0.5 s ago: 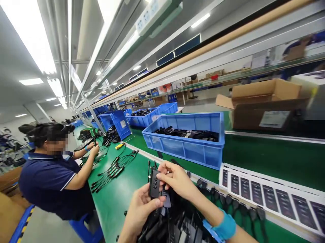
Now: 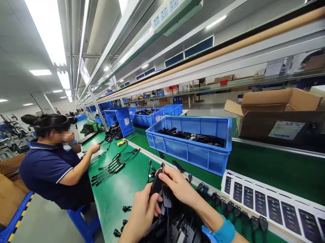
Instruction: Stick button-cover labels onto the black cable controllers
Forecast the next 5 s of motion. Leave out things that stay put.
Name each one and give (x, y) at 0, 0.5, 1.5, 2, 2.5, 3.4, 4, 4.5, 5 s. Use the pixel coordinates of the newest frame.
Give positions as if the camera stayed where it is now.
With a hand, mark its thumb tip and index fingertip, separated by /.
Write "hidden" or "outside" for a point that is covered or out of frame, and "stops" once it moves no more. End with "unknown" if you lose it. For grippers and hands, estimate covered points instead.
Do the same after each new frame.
black cable controller with green circuit board: (156, 186) (163, 191) hidden hidden hidden hidden hidden hidden hidden
black plastic controller cover: (157, 184) (163, 190) hidden hidden hidden hidden hidden hidden hidden
black cable controller with green circuit board: hidden hidden hidden hidden hidden outside (178, 228) hidden hidden
black plastic controller cover: (178, 166) (178, 166) (183, 154) outside outside outside (179, 229) hidden hidden
left hand: (159, 192)/(163, 190) (178, 218)/(173, 185) unknown
right hand: (158, 172)/(160, 181) (181, 157)/(184, 168) (186, 164)/(188, 164) outside outside outside outside/(209, 231) outside/(181, 219) outside

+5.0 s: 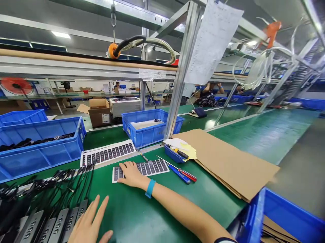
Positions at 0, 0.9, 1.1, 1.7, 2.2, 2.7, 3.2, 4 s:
white sheet of black button labels: (141, 170) (135, 185) (132, 185) (127, 187) (129, 184) (122, 173) stops
slim metal hand tool: (143, 156) (143, 156) (143, 156) (137, 157) (150, 152) (146, 158) (139, 165) (155, 154)
black button-cover label: (155, 167) (155, 167) (155, 167) (155, 167) (151, 169) (169, 182) (167, 192) (142, 193)
left hand: (105, 224)/(108, 198) (131, 214)/(131, 194) (127, 212)/(127, 194) (126, 209)/(125, 193) (127, 211)/(124, 194) (138, 179)/(139, 181) (139, 188)/(142, 189) (131, 193)/(131, 185)
right hand: (117, 180)/(120, 165) (155, 157)/(155, 158) (153, 162)/(154, 162) (134, 158)/(136, 155) (147, 149)/(146, 149) (144, 160)/(142, 156) (140, 168)/(135, 161) (154, 158)/(152, 157)

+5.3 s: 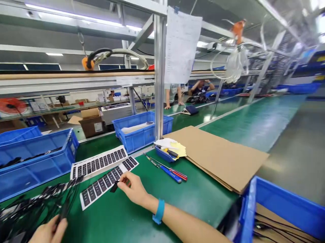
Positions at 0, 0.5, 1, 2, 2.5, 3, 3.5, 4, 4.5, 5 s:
black button-cover label: (115, 186) (123, 177) (126, 181) (116, 214) (116, 215) (116, 215) (116, 215) (117, 216) (118, 216) (114, 214)
black cable controller: hidden (78, 202) (112, 218) (111, 212) (112, 212) (112, 213) (112, 213) (111, 213) (112, 214) (109, 214)
right hand: (119, 183)/(121, 183) (126, 173)/(130, 173) (129, 172)/(132, 173) (112, 201)/(118, 202) (112, 201)/(118, 202) (112, 202)/(118, 202) (113, 202)/(118, 202) (113, 204)/(118, 204) (115, 204)/(120, 201) (107, 220)/(111, 209)

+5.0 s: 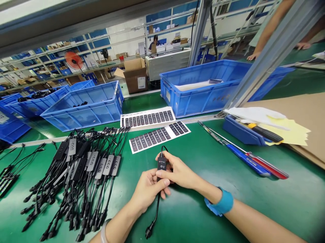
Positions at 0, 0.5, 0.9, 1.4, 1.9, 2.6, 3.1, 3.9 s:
white sheet of black button labels: (159, 137) (159, 137) (159, 137) (150, 143) (152, 143) (150, 145) (161, 144) (161, 144)
black button-cover label: (161, 169) (159, 173) (176, 147) hidden hidden hidden (226, 139) (226, 139)
black cable controller: (161, 170) (159, 174) (175, 147) (219, 141) (221, 135) (224, 137) (227, 139) (227, 139)
black button-cover label: hidden hidden (181, 136) (181, 136) (181, 136) (197, 121) (171, 144) (160, 170)
black cable controller: (116, 165) (116, 165) (116, 165) (116, 165) (116, 165) (116, 165) (117, 160) (155, 171)
left hand: (174, 179)/(172, 179) (164, 169)/(167, 178) (161, 166)/(161, 157) (147, 160)/(144, 148) (146, 161)/(145, 150) (136, 161)/(136, 148) (118, 165)/(118, 152) (165, 187)/(159, 165)
right hand: (156, 172)/(158, 163) (158, 166)/(153, 158) (172, 138)/(165, 133) (218, 145)/(211, 136) (214, 138)/(203, 132) (205, 118)/(205, 121) (178, 140)/(178, 141) (156, 161)/(157, 159)

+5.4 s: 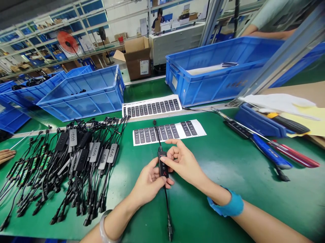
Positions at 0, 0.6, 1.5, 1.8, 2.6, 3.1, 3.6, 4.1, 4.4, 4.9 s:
white sheet of black button labels: (169, 133) (169, 133) (170, 140) (169, 142) (161, 134) stops
black button-cover label: (164, 165) (162, 167) hidden hidden (232, 129) stops
black cable controller: (163, 166) (162, 168) (236, 119) (232, 129) stops
black button-cover label: (191, 128) (191, 128) (191, 128) (202, 143) (183, 146) (172, 159) (171, 171) (170, 167) (170, 165) (169, 165)
black cable controller: (112, 153) (112, 153) (112, 153) (112, 153) (112, 144) (147, 153) (166, 164) stops
left hand: (174, 177)/(169, 160) (166, 164)/(170, 167) (154, 157)/(152, 143) (154, 159)/(151, 145) (115, 145)/(110, 136) (156, 162)/(151, 150) (179, 182)/(166, 156) (178, 181)/(166, 155) stops
right hand: (162, 157)/(163, 145) (162, 154)/(155, 145) (216, 121)/(210, 115) (192, 127)/(191, 130) (185, 133)/(184, 133) (179, 141)/(178, 138) (167, 153)/(169, 152) stops

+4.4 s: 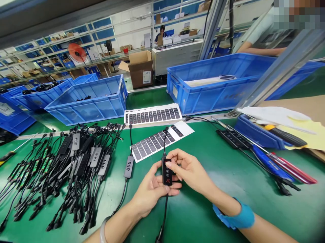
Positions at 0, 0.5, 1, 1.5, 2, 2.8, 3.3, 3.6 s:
white sheet of black button labels: (161, 141) (161, 141) (161, 141) (161, 141) (161, 141) (165, 147) (165, 143) (163, 145)
black button-cover label: (168, 172) (168, 172) (168, 172) (168, 169) (164, 173) (224, 140) stops
black cable controller: (167, 172) (167, 172) (167, 172) (168, 170) (164, 173) (224, 140) stops
black cable controller: (129, 167) (129, 167) (129, 167) (129, 167) (129, 167) (129, 167) (129, 167) (124, 161)
black button-cover label: (177, 131) (177, 131) (177, 131) (177, 131) (177, 131) (188, 142) (194, 131) (185, 138)
left hand: (176, 189)/(166, 163) (176, 187)/(165, 163) (175, 184)/(165, 163) (179, 186)/(174, 170) (169, 170)/(173, 175) (158, 172)/(156, 157) (152, 168)/(153, 153) (126, 161)/(121, 158)
right hand: (166, 162)/(168, 161) (167, 161)/(167, 161) (166, 163)/(166, 161) (161, 175)/(161, 155) (165, 165)/(158, 156) (194, 137)/(189, 130) (200, 125)/(197, 128) (192, 132)/(191, 134)

